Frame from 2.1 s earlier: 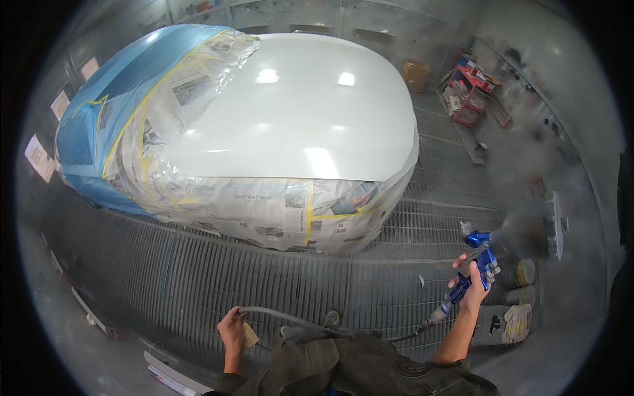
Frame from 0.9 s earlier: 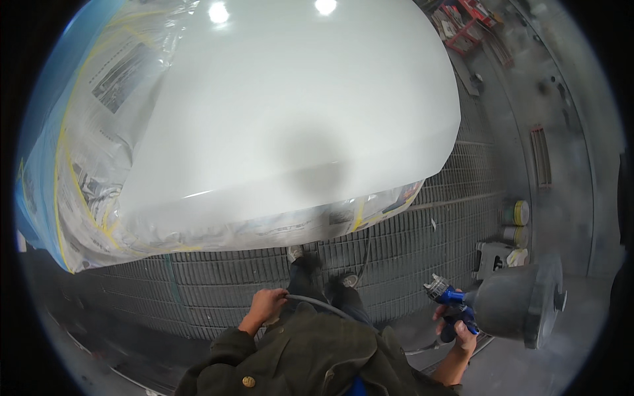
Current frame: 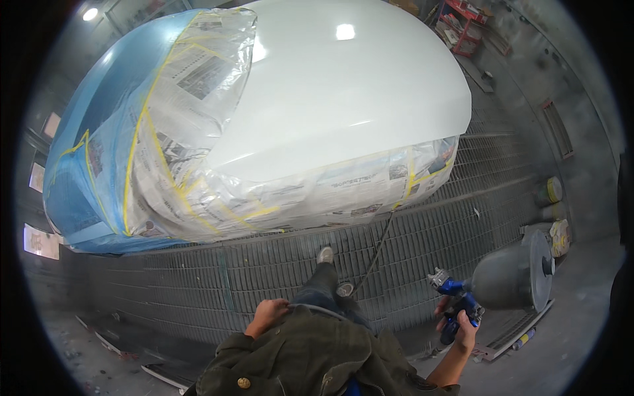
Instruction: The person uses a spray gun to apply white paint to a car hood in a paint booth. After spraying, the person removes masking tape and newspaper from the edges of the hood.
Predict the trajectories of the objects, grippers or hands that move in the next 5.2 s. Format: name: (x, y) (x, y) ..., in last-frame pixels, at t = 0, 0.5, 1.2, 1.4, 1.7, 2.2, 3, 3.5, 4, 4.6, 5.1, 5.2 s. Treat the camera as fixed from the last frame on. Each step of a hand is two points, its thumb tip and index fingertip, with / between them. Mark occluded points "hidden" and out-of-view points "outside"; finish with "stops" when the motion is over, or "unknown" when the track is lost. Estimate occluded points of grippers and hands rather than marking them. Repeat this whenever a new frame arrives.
blue spray gun with grey cup: (466, 292) (418, 310) (302, 336) (297, 354) (310, 363) (374, 345) (459, 298) (539, 242) (511, 236) (473, 255) (496, 261) (501, 261)
grey air hose: (322, 311) (246, 324) (213, 327) (216, 328) (226, 329) (261, 327) (311, 304) (375, 315) (366, 315) (353, 314) stops
left hand: (288, 310)/(287, 304) (254, 320)/(253, 314) (217, 326)/(218, 321) (216, 323)/(217, 318) (218, 320)/(219, 314) (228, 310)/(227, 305) (260, 290)/(261, 286) (305, 313)/(305, 310) (309, 326)/(306, 320) (316, 323)/(313, 319) stops
right hand: (461, 313)/(455, 290) (407, 326)/(400, 316) (296, 354)/(299, 337) (289, 369)/(292, 349) (294, 377)/(306, 354) (360, 362)/(360, 342) (447, 311)/(444, 295) (532, 254)/(524, 252) (504, 252)/(497, 244) (470, 275)/(460, 261) (489, 281)/(478, 271) (494, 280)/(484, 271)

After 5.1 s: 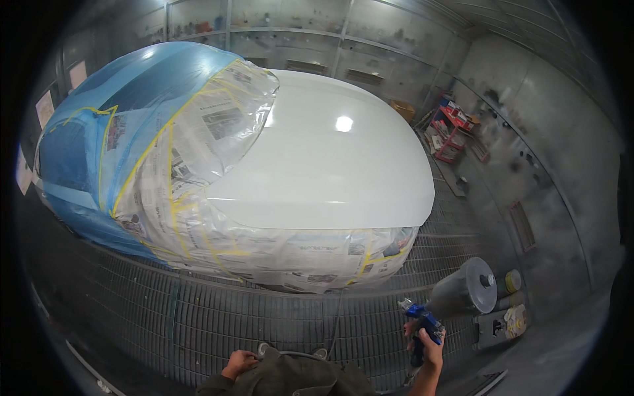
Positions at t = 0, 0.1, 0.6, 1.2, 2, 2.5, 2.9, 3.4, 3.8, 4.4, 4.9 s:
blue spray gun with grey cup: (429, 314) (434, 315) (446, 317) (439, 317) (500, 264) (501, 212) (495, 177) (489, 158) (491, 153) (500, 164) (498, 146)
grey air hose: (297, 353) (296, 353) (295, 355) (304, 358) (466, 333) (485, 271) (486, 232) (485, 222) (493, 224) (504, 231) (501, 212)
small pale yellow cloth: hidden hidden hidden hidden hidden hidden hidden (471, 286) (487, 280) (498, 273) (494, 253)
left hand: (258, 362)/(255, 358) (258, 362)/(255, 358) (256, 361)/(255, 358) (253, 362)/(253, 359) (336, 348)/(333, 348) (387, 317)/(384, 317) (415, 299)/(408, 298) (466, 278)/(462, 281) (480, 276)/(477, 280) (492, 274)/(489, 274) (489, 254)/(487, 254)
right hand: (422, 329)/(414, 323) (427, 329)/(419, 324) (436, 328)/(433, 325) (435, 330)/(424, 322) (502, 271)/(494, 267) (504, 218)/(495, 217) (498, 183)/(490, 183) (493, 163)/(488, 165) (493, 158)/(490, 160) (503, 170)/(499, 172) (501, 149)/(495, 154)

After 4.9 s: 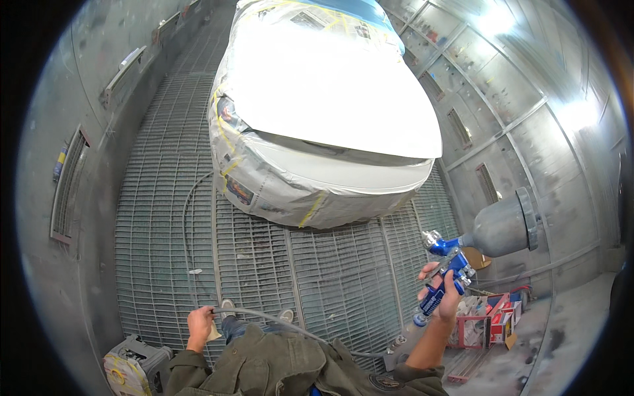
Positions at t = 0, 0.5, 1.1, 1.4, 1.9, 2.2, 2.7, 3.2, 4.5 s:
blue spray gun with grey cup: (457, 255) (478, 251) (458, 244) (454, 246) (461, 221) (463, 208) (462, 187) (471, 194) (445, 184)
grey air hose: (277, 320) (326, 319) (312, 328) (321, 325) (331, 283) (337, 261) (359, 252) (384, 245) (353, 258)
small pale yellow cloth: (213, 332) (247, 346) (250, 355) (256, 352) (263, 314) (267, 296) (294, 299) (315, 291) (296, 311)
left hand: (212, 315)/(212, 310) (251, 328)/(247, 323) (252, 338)/(246, 332) (257, 333)/(254, 329) (265, 295)/(262, 290) (270, 279)/(267, 273) (293, 281)/(286, 278) (314, 274)/(309, 270) (294, 295)/(289, 291)
right hand: (454, 269)/(431, 264) (480, 260)/(462, 259) (465, 254)/(443, 255) (463, 256)/(440, 256) (468, 229)/(448, 231) (470, 215)/(452, 218) (468, 192)/(452, 196) (475, 198)/(462, 202) (450, 191)/(437, 195)

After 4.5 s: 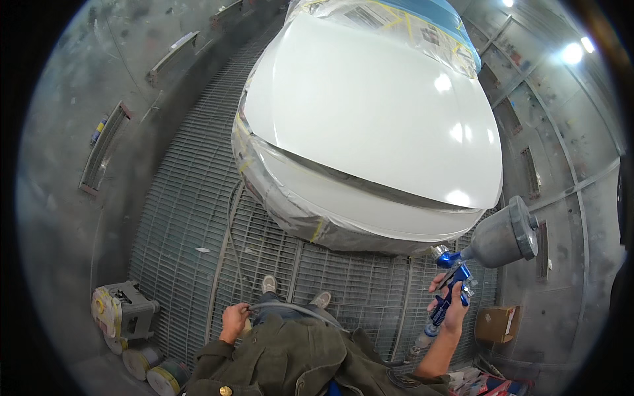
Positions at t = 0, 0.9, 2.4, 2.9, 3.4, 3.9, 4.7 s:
blue spray gun with grey cup: (460, 265) (434, 299) (255, 28) (251, 20) (268, 7) (206, 13) (185, 16)
grey air hose: (302, 310) (269, 294) (162, 118) (174, 80) (207, 47) (221, 36) (221, 32)
small pale yellow cloth: (246, 328) (219, 295) (143, 180) (144, 127) (173, 79) (211, 52) hidden
left hand: (251, 313)/(249, 308) (228, 282)/(228, 276) (142, 167)/(143, 169) (150, 117)/(150, 120) (183, 73)/(183, 75) (220, 51)/(220, 53) (236, 43)/(237, 45)
right hand: (460, 280)/(442, 277) (428, 314)/(412, 302) (249, 31)/(255, 37) (243, 24)/(249, 29) (261, 9)/(266, 14) (203, 13)/(207, 20) (185, 13)/(190, 20)

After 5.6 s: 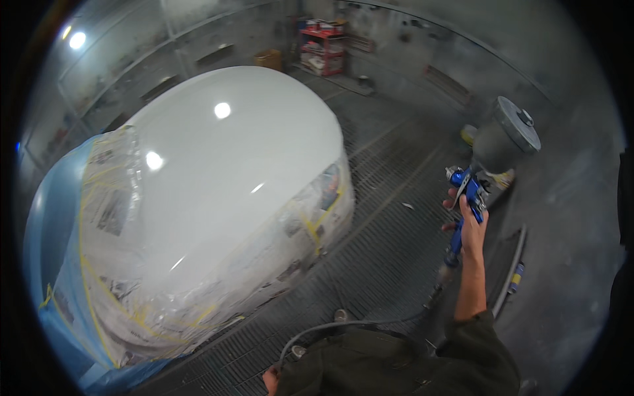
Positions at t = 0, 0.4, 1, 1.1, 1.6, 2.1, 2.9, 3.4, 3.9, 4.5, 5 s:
blue spray gun with grey cup: (472, 183) (511, 207) (495, 197) (481, 178) (464, 169) (464, 175) (417, 236) (323, 278) (359, 244) (390, 259) (372, 275)
grey air hose: (342, 324) (358, 311) (383, 330) (379, 324) (352, 322) (352, 321) (297, 360) (278, 374) stops
right hand: (464, 193)/(459, 188) (502, 209)/(498, 207) (482, 209)/(500, 194) (464, 203)/(488, 186) (440, 192)/(474, 183) (443, 192)/(473, 185) (419, 259)/(408, 250) (327, 316)/(317, 284) (363, 272)/(352, 260) (395, 284)/(383, 272) (379, 299)/(366, 286)

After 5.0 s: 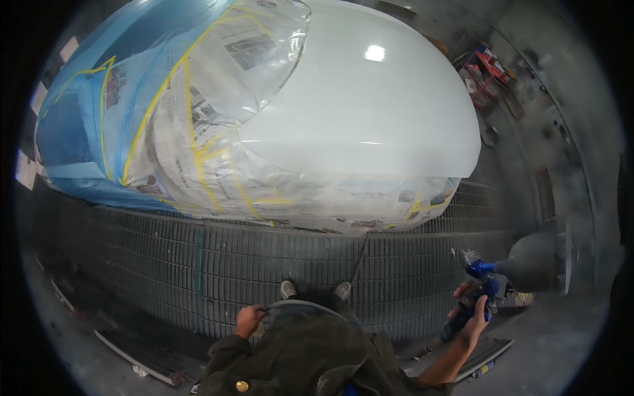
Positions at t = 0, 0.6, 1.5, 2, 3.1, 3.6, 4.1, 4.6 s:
blue spray gun with grey cup: (490, 277) (441, 219) (305, 209) (461, 206) (423, 173) (289, 125) (448, 128) (486, 148)
grey air hose: (315, 306) (289, 304) (261, 318) (370, 300) (343, 308) (306, 318) (394, 280) (411, 249)
small pale yellow cloth: hidden (240, 332) (222, 356) (283, 338) (279, 350) (266, 361) (310, 334) hidden
left hand: (267, 313)/(264, 312) (237, 313)/(235, 311) (210, 337)/(213, 339) (280, 317)/(278, 316) (268, 333)/(264, 333) (252, 347)/(254, 347) (304, 314)/(300, 311) (336, 290)/(331, 289)
right hand: (487, 296)/(474, 282) (433, 234)/(426, 228) (294, 225)/(303, 206) (454, 219)/(450, 221) (418, 191)/(415, 194) (290, 145)/(291, 154) (450, 142)/(449, 147) (484, 153)/(484, 157)

